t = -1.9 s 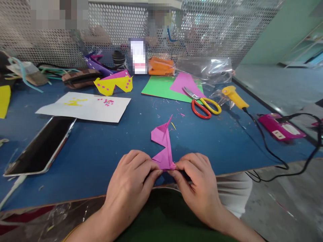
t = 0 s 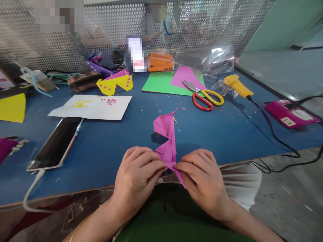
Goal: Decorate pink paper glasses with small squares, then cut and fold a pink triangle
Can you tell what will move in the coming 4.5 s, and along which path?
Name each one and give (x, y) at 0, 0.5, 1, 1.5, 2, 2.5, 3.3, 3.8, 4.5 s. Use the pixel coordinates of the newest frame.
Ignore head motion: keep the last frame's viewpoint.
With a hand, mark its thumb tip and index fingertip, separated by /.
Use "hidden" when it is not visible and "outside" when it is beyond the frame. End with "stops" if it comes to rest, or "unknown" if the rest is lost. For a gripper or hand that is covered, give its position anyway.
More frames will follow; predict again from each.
left hand: (163, 165)/(168, 167) (161, 161)/(166, 164) (162, 162)/(166, 162) (162, 160)/(163, 164) (161, 159)/(161, 165) (161, 160)/(161, 167) (162, 181)/(165, 166) (170, 186)/(171, 167) (175, 182)/(174, 165)
right hand: (180, 166)/(173, 168) (176, 163)/(176, 165) (177, 159)/(177, 166) (175, 161)/(180, 166) (176, 159)/(178, 156) (173, 158)/(182, 156) (172, 158)/(182, 156) (171, 157)/(182, 156) (172, 153)/(182, 157)

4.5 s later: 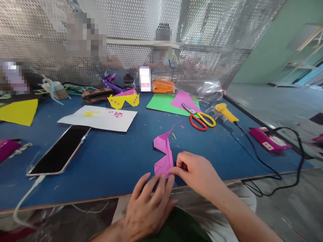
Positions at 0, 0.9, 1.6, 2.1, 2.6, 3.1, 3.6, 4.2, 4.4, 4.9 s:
pink paper glasses: (165, 155) (164, 155) (165, 154) (162, 154) (165, 154) (164, 158) (164, 156) (165, 156) (163, 157) (153, 142)
left hand: (174, 196)/(174, 179) (172, 200)/(170, 182) (171, 188)/(171, 179) (169, 190)/(170, 180) (170, 190)/(169, 181) (161, 192)/(164, 181) (169, 198)/(167, 180) (161, 195)/(162, 177) (160, 188)/(161, 171) (153, 145)/(152, 155)
right hand: (172, 167)/(181, 171) (172, 174)/(179, 176) (173, 172)/(181, 174) (171, 170)/(181, 174) (171, 171)/(178, 175) (170, 170)/(178, 174) (171, 168)/(181, 174) (172, 177)/(175, 171) (174, 174)/(174, 177) (174, 143)/(174, 143)

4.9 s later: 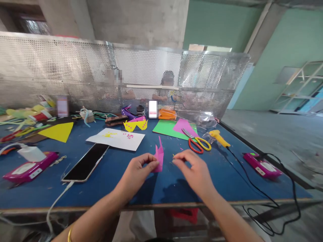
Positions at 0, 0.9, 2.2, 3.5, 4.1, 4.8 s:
pink paper glasses: (159, 158) (165, 145) (165, 143) (163, 139) (169, 135) (163, 146)
left hand: (159, 160)/(158, 168) (151, 139)/(152, 141) (146, 152)/(152, 149) (154, 140)/(155, 144) (153, 142)/(154, 140) (157, 142)/(156, 141)
right hand: (174, 160)/(174, 161) (177, 135)/(174, 138) (180, 137)/(180, 133) (161, 135)/(162, 140) (166, 131)/(167, 135) (159, 144)/(158, 147)

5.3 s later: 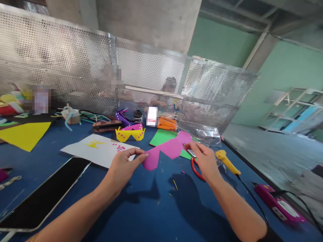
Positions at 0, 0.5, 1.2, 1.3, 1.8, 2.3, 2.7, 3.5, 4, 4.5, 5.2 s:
pink paper glasses: (163, 151) (167, 160) (168, 162) (167, 164) (167, 163) (165, 170) (171, 169) (164, 174) stops
white paper sheet: (101, 150) (101, 150) (101, 150) (101, 150) (101, 150) (101, 150) (113, 160) (108, 154) stops
pile of small pink paper squares: (120, 148) (120, 148) (120, 148) (120, 148) (120, 148) (120, 148) (120, 148) (120, 148) (120, 148) (120, 148) (128, 151)
left hand: (149, 152)/(147, 157) (154, 154)/(152, 158) (160, 164)/(161, 160) (161, 165)/(161, 167) (130, 186)/(121, 168) (142, 192)/(134, 170) (110, 170)/(113, 166) (124, 190)/(124, 168) (123, 194)/(124, 168) stops
right hand: (190, 142)/(185, 146) (181, 158)/(178, 162) (181, 161)/(179, 163) (181, 162)/(180, 164) (182, 162)/(179, 163) (177, 166)/(176, 170) (183, 162)/(180, 161) (139, 163)/(131, 162) (141, 166)/(129, 164) (133, 146)/(131, 148) (131, 148)/(130, 149)

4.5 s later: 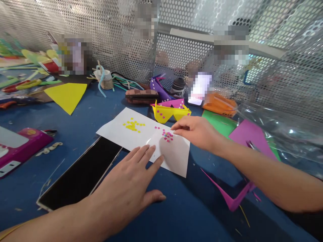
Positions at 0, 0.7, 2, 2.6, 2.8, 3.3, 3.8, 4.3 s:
right hand: (175, 131)/(171, 132) (167, 129)/(167, 131) (177, 147)/(176, 147) (177, 135)/(160, 127) (183, 135)/(169, 130) (182, 135)/(166, 128) (176, 134)/(162, 126) (190, 143)/(175, 137)

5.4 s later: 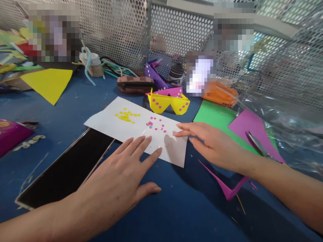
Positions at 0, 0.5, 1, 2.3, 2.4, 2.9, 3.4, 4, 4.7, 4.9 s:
left hand: (159, 186)/(162, 152) (161, 188)/(158, 147) stops
right hand: (192, 138)/(174, 134) (188, 136)/(170, 122) (177, 137)/(158, 127) (179, 143)/(162, 134) (179, 139)/(163, 130) (161, 138)/(164, 142) (161, 136)/(164, 142) (162, 137)/(166, 144) (173, 142)/(172, 147) (180, 138)/(173, 140)

